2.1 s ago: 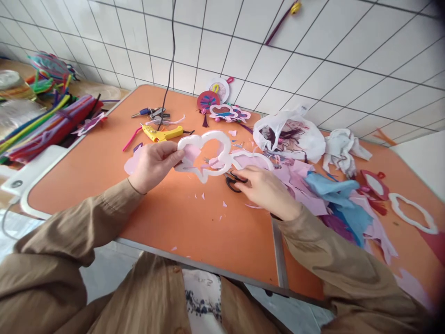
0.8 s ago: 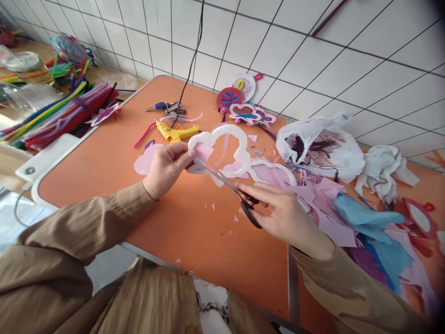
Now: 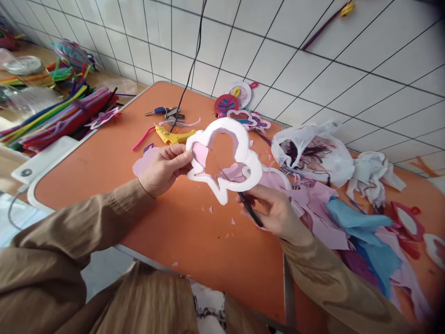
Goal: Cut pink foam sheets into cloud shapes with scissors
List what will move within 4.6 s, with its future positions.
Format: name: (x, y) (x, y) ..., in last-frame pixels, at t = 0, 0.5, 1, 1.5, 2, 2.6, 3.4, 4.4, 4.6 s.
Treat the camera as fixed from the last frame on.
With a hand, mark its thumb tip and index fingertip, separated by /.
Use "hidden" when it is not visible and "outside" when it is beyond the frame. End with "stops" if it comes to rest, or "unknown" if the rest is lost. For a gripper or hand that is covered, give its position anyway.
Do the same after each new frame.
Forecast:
black-handled scissors: (241, 196) (236, 205) (235, 203) (236, 201) (237, 201) (235, 201) (241, 201) (260, 201) (258, 206)
white cloud-shaped foam frame: (223, 159) (227, 172) (227, 172) (227, 171) (228, 170) (227, 172) (226, 171) (227, 172) (226, 176)
pink foam cloud cutout: (201, 154) (208, 165) (209, 166) (209, 165) (209, 164) (210, 166) (209, 165) (208, 164) (209, 167)
left hand: (197, 151)/(195, 163) (205, 160)/(200, 172) (207, 160)/(201, 173) (209, 161)/(201, 173) (207, 161)/(202, 172) (210, 162)/(203, 175) (209, 161)/(202, 174) (205, 161)/(201, 171) (209, 164)/(200, 175)
right hand: (236, 207)/(230, 195) (231, 211)/(225, 204) (232, 209)/(230, 212) (238, 207)/(236, 216) (240, 209)/(240, 218) (237, 209)/(235, 216) (245, 207)/(236, 208) (259, 209)/(251, 201) (257, 214)/(248, 211)

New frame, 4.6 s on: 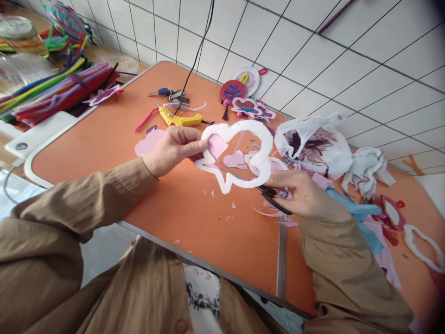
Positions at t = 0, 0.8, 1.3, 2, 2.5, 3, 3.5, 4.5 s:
black-handled scissors: (261, 188) (255, 200) (252, 198) (251, 197) (253, 198) (255, 199) (255, 197) (252, 199)
white cloud-shaped foam frame: (234, 155) (234, 175) (233, 173) (231, 172) (233, 173) (234, 175) (235, 175) (238, 179)
pink foam cloud cutout: (217, 146) (222, 163) (220, 161) (219, 159) (220, 161) (221, 163) (222, 162) (224, 165)
left hand: (218, 140)/(206, 155) (226, 160)/(213, 168) (217, 156)/(209, 165) (216, 154)/(209, 164) (216, 157)/(207, 167) (220, 161)/(208, 167) (225, 162)/(209, 167) (222, 162)/(213, 169)
right hand: (259, 196)/(250, 194) (255, 203)/(254, 210) (249, 207)/(257, 211) (251, 201)/(248, 207) (251, 205)/(248, 206) (253, 205)/(260, 209) (253, 206)/(251, 205) (252, 206)/(250, 212)

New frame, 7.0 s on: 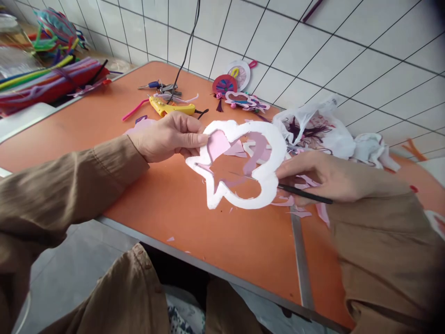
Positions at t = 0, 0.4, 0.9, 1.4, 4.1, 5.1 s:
black-handled scissors: (285, 187) (271, 190) (269, 189) (264, 193) (284, 180) (245, 201)
white cloud-shaped foam frame: (238, 163) (233, 164) (233, 169) (234, 173) (235, 140) (229, 143)
pink foam cloud cutout: (218, 144) (218, 148) (217, 152) (219, 157) (216, 129) (212, 131)
left hand: (219, 142)/(207, 152) (219, 145)/(208, 155) (224, 153)/(206, 159) (218, 154)/(209, 163) (213, 124)/(206, 137) (212, 126)/(205, 141)
right hand: (275, 199)/(263, 189) (264, 202)/(271, 201) (269, 206)/(268, 201) (255, 211)/(259, 205) (282, 187)/(267, 183) unknown

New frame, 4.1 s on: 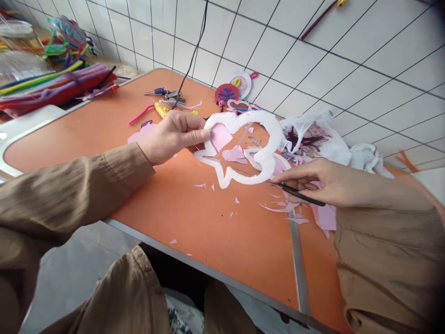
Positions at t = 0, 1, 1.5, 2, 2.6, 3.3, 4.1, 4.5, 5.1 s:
black-handled scissors: (284, 186) (246, 206) (224, 218) (244, 175) (241, 175) (256, 172) (252, 175) stops
white cloud-shaped foam frame: (238, 148) (232, 150) (231, 145) (229, 126) (229, 127) (226, 131) (240, 116) (239, 118) (238, 125)
pink foam cloud cutout: (220, 136) (217, 138) (215, 136) (208, 124) (210, 122) (209, 130) (217, 122) (218, 122) (221, 128)
left hand: (218, 132)/(211, 143) (217, 133)/(209, 147) (216, 132)/(205, 146) (210, 119)/(200, 136) (211, 115)/(202, 138) (214, 122)/(198, 141) (222, 113)/(208, 136) (221, 116)/(208, 139) (220, 124)/(207, 145)

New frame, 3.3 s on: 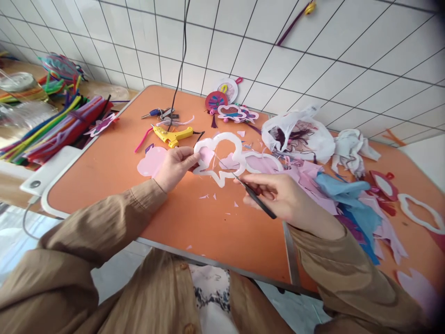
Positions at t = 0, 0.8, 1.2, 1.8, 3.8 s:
white cloud-shaped foam frame: (219, 157) (228, 147) (228, 149) (228, 153) (234, 155)
pink foam cloud cutout: (206, 157) (211, 153) (212, 153) (215, 156) (217, 154)
left hand: (208, 152)/(198, 165) (214, 151)/(206, 161) (213, 153)/(206, 164) (214, 156)/(205, 169) (216, 156)/(212, 166)
right hand: (237, 198)/(236, 197) (243, 202)/(237, 203) (242, 201)/(242, 204) (243, 203)/(242, 205) (244, 199)/(238, 200)

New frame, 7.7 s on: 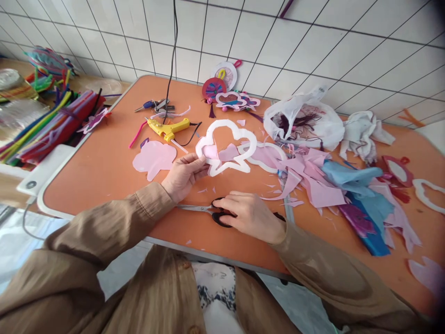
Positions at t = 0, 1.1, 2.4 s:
white cloud-shaped foam frame: (226, 148) (237, 164) (245, 163)
pink foam cloud cutout: (210, 153) (219, 160) (221, 184)
left hand: (211, 156)/(205, 160) (220, 163)/(211, 166) (224, 178)/(214, 178)
right hand: (218, 212)/(214, 207) (257, 174)/(263, 152) (265, 164)/(263, 167)

